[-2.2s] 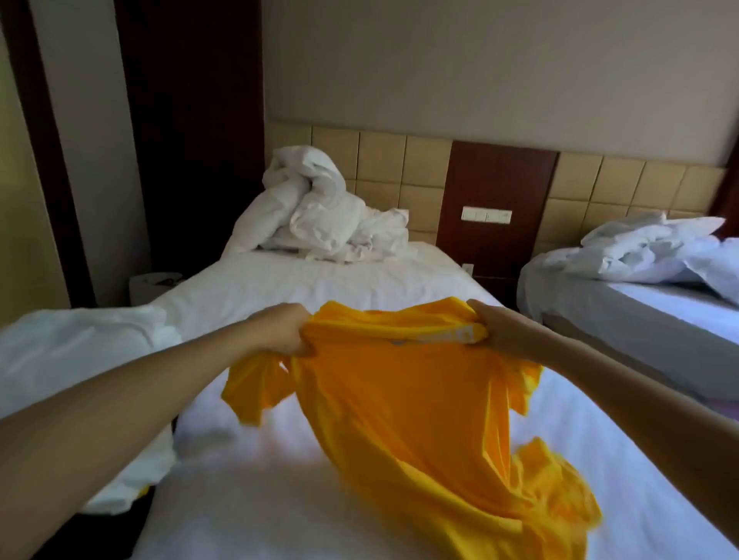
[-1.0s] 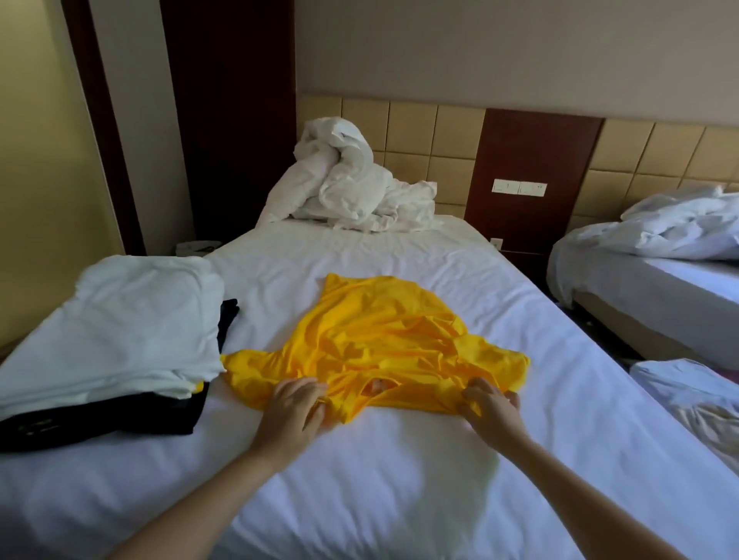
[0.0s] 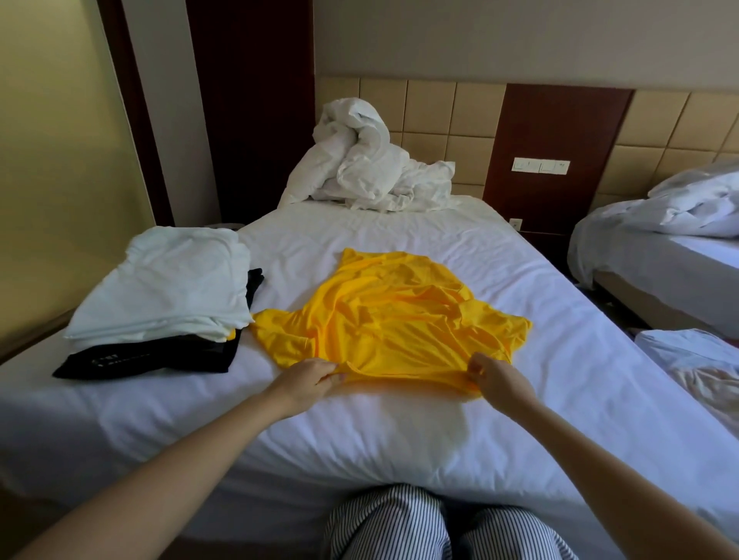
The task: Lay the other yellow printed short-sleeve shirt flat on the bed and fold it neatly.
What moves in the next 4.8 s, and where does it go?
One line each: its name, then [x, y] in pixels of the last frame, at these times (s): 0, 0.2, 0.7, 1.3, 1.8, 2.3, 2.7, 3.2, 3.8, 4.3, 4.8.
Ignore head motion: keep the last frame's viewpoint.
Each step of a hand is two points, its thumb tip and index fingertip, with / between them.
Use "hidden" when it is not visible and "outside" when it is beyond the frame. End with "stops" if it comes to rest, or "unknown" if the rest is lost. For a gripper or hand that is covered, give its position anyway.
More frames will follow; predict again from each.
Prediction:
yellow printed short-sleeve shirt: [395, 323] [394, 321] [396, 336] [389, 333] [379, 342] [401, 337] [411, 337] [408, 330] [429, 308] [420, 308] [416, 332]
left hand: [348, 373]/[326, 390] [341, 371]/[335, 378] [390, 380]/[378, 375] [501, 356]/[494, 344] [521, 358]/[516, 363] [577, 391]/[573, 393] [550, 404]/[541, 396] [550, 363]/[538, 376] [526, 345]/[529, 346] [523, 309]/[539, 315] [571, 364]/[551, 363]
right hand: [472, 373]/[469, 369] [484, 369]/[489, 370] [473, 395]/[476, 366] [523, 377]/[514, 376] [518, 322]/[526, 321] [611, 363]/[608, 347] [592, 354]/[585, 360] [584, 368]/[586, 376] [597, 361]/[586, 360] [604, 346]/[599, 347] [591, 350]/[597, 361]

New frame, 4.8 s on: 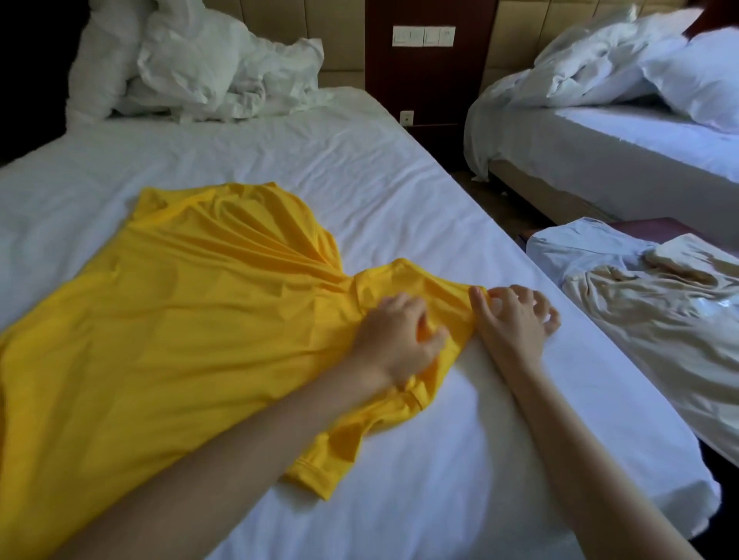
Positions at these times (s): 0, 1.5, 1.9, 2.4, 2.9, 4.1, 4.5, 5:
yellow printed short-sleeve shirt: [214, 329] [191, 361] [165, 317] [147, 329] [149, 338] [170, 344] [95, 381] [166, 336]
left hand: [446, 327]/[426, 320] [303, 272]/[276, 269] [286, 256]/[280, 269] [288, 306]/[282, 314] [224, 340]/[219, 322] outside outside [40, 496]/[67, 458]
right hand: [474, 291]/[485, 296] [316, 424]/[328, 319] [337, 410]/[327, 349] [328, 413]/[317, 362] [313, 516]/[298, 410] outside/[10, 471] outside [121, 376]/[143, 327]

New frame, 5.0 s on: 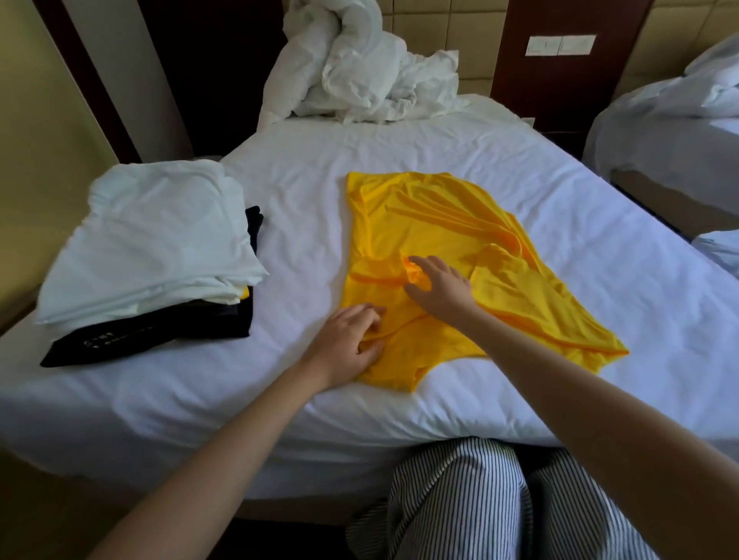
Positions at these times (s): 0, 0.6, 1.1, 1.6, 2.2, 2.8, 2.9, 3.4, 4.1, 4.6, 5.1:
yellow printed short-sleeve shirt: [445, 260] [443, 269] [443, 279] [451, 276] [477, 349] [470, 343] [458, 321] [418, 286] stops
left hand: [382, 339]/[376, 327] [404, 276]/[404, 253] [372, 355]/[382, 323] [373, 350]/[386, 328] [372, 380]/[378, 388] [340, 296]/[344, 300] [336, 263]/[338, 270] [344, 213]/[340, 216] [331, 208]/[332, 210] [331, 215]/[332, 214] [331, 215]/[330, 214]
right hand: [405, 284]/[410, 257] [413, 314]/[407, 290] [494, 345]/[489, 319] [569, 363]/[551, 329] [675, 411]/[669, 420] [615, 252]/[589, 249] [584, 220]/[566, 225] [464, 200]/[461, 204] [460, 186]/[457, 189] [469, 222]/[475, 221] [461, 197]/[464, 205]

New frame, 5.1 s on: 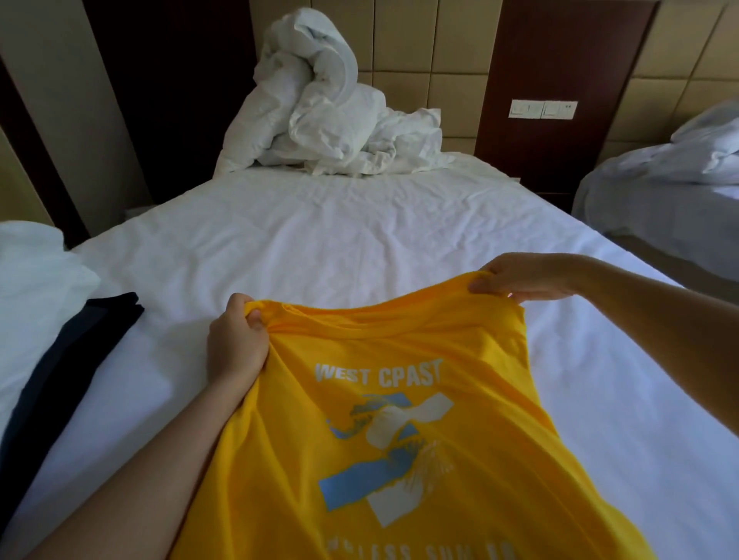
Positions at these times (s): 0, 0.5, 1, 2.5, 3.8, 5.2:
yellow printed short-sleeve shirt: [390, 436] [394, 437] [397, 430] [410, 458] [414, 507] [434, 544]
left hand: [252, 310]/[253, 307] [252, 310]/[253, 306] [251, 311]/[251, 307] [141, 521]/[151, 524] [276, 344]/[259, 330] [439, 461]/[403, 409]
right hand: [460, 291]/[463, 299] [494, 342]/[495, 328] [509, 258]/[511, 266] [725, 535]/outside [530, 358]/[528, 367] outside

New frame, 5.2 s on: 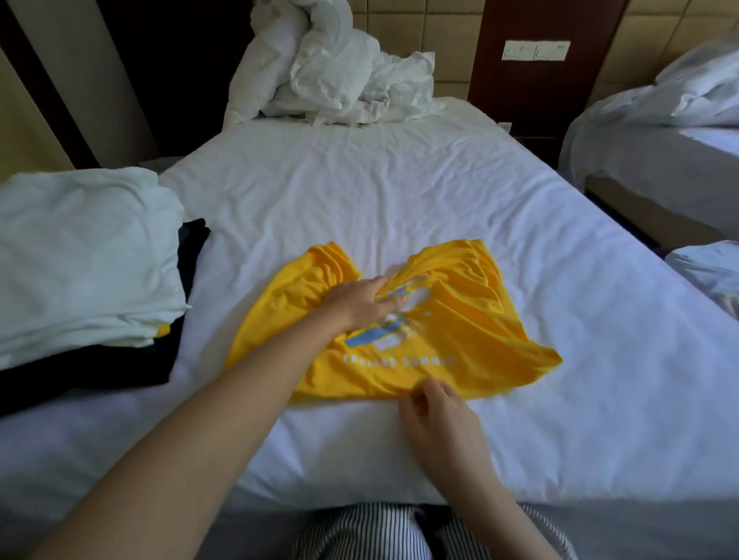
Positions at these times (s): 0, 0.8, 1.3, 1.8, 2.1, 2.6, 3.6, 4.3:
yellow printed short-sleeve shirt: [398, 326] [387, 378] [415, 292] [400, 340] [398, 343] [406, 367] [416, 361] [394, 358]
left hand: [404, 297]/[387, 280] [373, 266]/[390, 290] [289, 216]/[304, 227] [307, 392]/[299, 373] [291, 350]/[292, 348] [312, 332]/[281, 303] [410, 328]/[410, 317] [314, 307]/[304, 285]
right hand: [403, 385]/[408, 401] [468, 319]/[448, 323] [553, 191]/[552, 187] [539, 398]/[534, 377] [515, 362]/[522, 381] [523, 372]/[539, 321] [451, 305]/[445, 282] [454, 329]/[457, 297]

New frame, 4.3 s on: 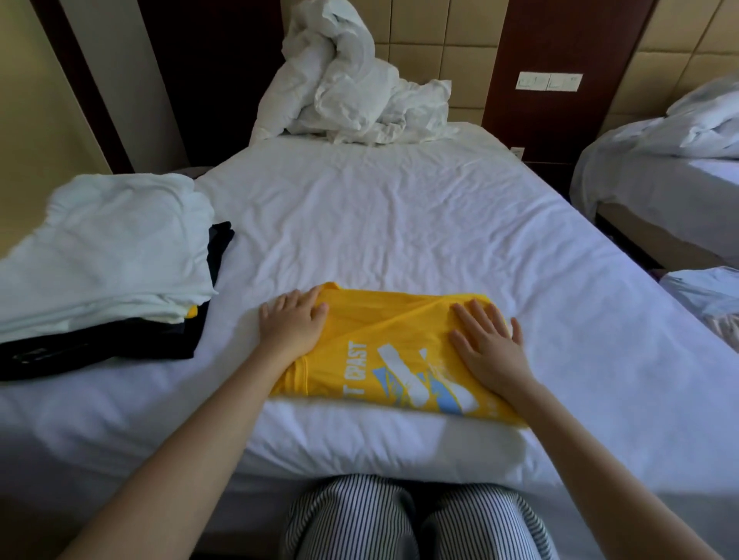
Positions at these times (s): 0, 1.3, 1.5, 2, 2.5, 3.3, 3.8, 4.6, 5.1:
yellow printed short-sleeve shirt: [393, 352] [393, 359] [394, 357] [389, 368] [389, 379] [145, 178] [121, 227] [108, 252] [108, 252]
left hand: [324, 303]/[315, 284] [386, 399]/[337, 357] [410, 369]/[366, 336] [343, 352]/[339, 311] [353, 352]/[334, 311] [94, 116]/[55, 66] [78, 240]/[38, 225] [91, 159]/[89, 136] [178, 221]/[175, 205]
right hand: [447, 328]/[453, 301] [374, 326]/[384, 290] [377, 329]/[388, 301] [389, 306]/[411, 307] [388, 325]/[402, 311] [150, 91]/[190, 82] [164, 232]/[190, 246] [54, 203]/[124, 176] [108, 265]/[150, 228]

